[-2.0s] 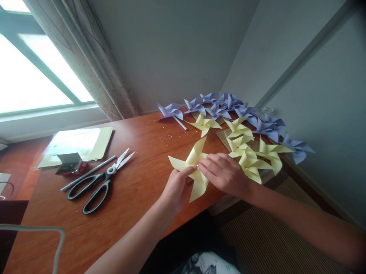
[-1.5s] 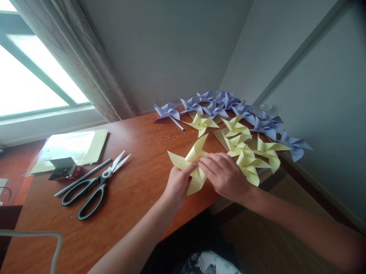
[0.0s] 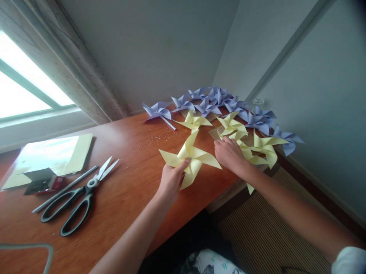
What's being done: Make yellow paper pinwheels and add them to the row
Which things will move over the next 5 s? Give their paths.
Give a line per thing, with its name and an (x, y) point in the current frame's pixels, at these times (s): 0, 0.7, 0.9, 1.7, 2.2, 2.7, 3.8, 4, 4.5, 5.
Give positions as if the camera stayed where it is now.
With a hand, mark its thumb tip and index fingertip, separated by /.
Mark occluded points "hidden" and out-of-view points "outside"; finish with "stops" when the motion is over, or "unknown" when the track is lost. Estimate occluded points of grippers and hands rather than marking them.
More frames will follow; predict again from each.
yellow paper pinwheel: (189, 160) (189, 160) (191, 160) (194, 159) (199, 156) (201, 152) (222, 160) (228, 151) (239, 149) (212, 142)
cardboard base with yellow pinwheels: (243, 145) (243, 145) (243, 145) (242, 147) (244, 156) (246, 156) (246, 159) (247, 160) (249, 159) (242, 163)
left hand: (191, 158)/(190, 158) (191, 159)/(190, 157) (193, 160)/(192, 158) (196, 159)/(194, 156) (202, 156)/(201, 154) (203, 152)/(199, 153) (206, 162)/(212, 160) (213, 153)/(219, 152) (224, 150)/(228, 148) (214, 141)/(211, 139)
right hand: (217, 147)/(217, 149) (270, 163)/(266, 166) (260, 175)/(260, 175) (252, 161)/(257, 171) (256, 169)/(255, 166) (285, 171)/(283, 168) (213, 140)/(212, 143) (217, 137)/(216, 140) (226, 136)/(226, 142) (216, 134)/(217, 139)

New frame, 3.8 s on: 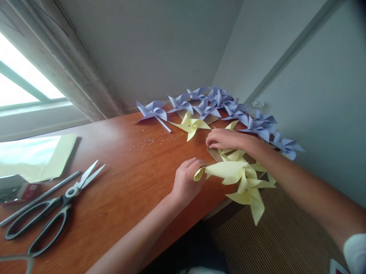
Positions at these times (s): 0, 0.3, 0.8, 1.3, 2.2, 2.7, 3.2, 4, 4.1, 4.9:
yellow paper pinwheel: (220, 170) (227, 161) (239, 160) (210, 149) (208, 147) stops
cardboard base with yellow pinwheels: (245, 167) (246, 168) (249, 169) (241, 172) (237, 176) stops
left hand: (203, 172)/(209, 170) (211, 161)/(217, 161) (223, 159)/(228, 158) (212, 149)/(209, 146) (211, 148)/(207, 144) (209, 148)/(206, 145) stops
right hand: (211, 145)/(210, 149) (216, 143)/(215, 147) (225, 145)/(225, 151) (215, 141)/(215, 146) (216, 142)/(216, 144) (216, 141)/(216, 146) (216, 141)/(216, 145) (215, 141)/(215, 147) stops

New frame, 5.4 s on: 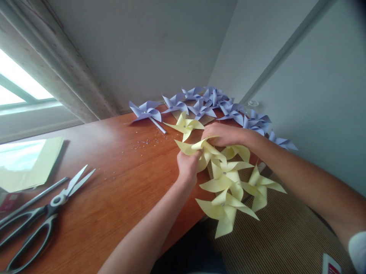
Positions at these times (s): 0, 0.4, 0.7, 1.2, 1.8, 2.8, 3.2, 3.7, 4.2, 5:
right hand: (209, 143)/(208, 150) (210, 141)/(208, 147) (210, 142)/(209, 147) (209, 142)/(208, 149) (211, 142)/(209, 148) (208, 141)/(203, 147) (207, 142)/(201, 147) (207, 143)/(203, 148) (205, 144)/(202, 149) (210, 137)/(197, 138)

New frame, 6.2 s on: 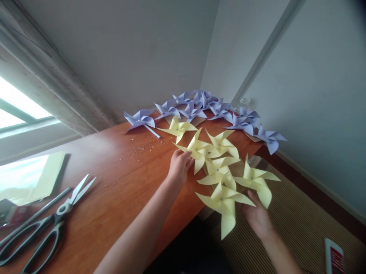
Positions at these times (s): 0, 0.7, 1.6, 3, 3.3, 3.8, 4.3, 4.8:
yellow paper pinwheel: (196, 150) (201, 146) (198, 141) (194, 146) stops
cardboard base with yellow pinwheels: (229, 172) (235, 153) (231, 150) (222, 154) stops
left hand: (194, 151)/(186, 151) (200, 151)/(193, 148) (199, 151)/(195, 146) (123, 187)/(124, 196) (122, 189)/(124, 197) (127, 190)/(126, 196) (130, 190)/(131, 200) (130, 189)/(133, 197)
right hand: (246, 189)/(240, 184) (249, 163)/(249, 162) (251, 169)/(250, 164) (116, 175)/(125, 185) (115, 178)/(123, 189) (116, 178)/(125, 188) (117, 177)/(128, 186) (119, 175)/(127, 184)

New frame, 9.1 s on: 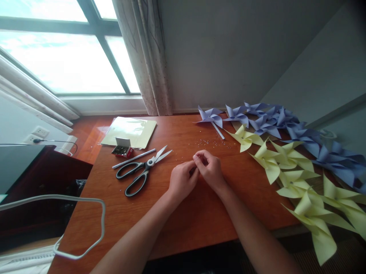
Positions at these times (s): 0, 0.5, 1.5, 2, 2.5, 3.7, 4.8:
left hand: (199, 167)/(200, 171) (201, 167)/(197, 176) (200, 167)/(196, 176) (200, 167)/(197, 175) (196, 163)/(193, 168) (197, 165)/(196, 168) (148, 143)/(148, 142)
right hand: (195, 156)/(194, 161) (213, 145)/(214, 139) (214, 142)/(215, 139) (206, 144)/(206, 141) (196, 152)/(197, 157) (192, 154)/(194, 161) (192, 156)/(194, 162)

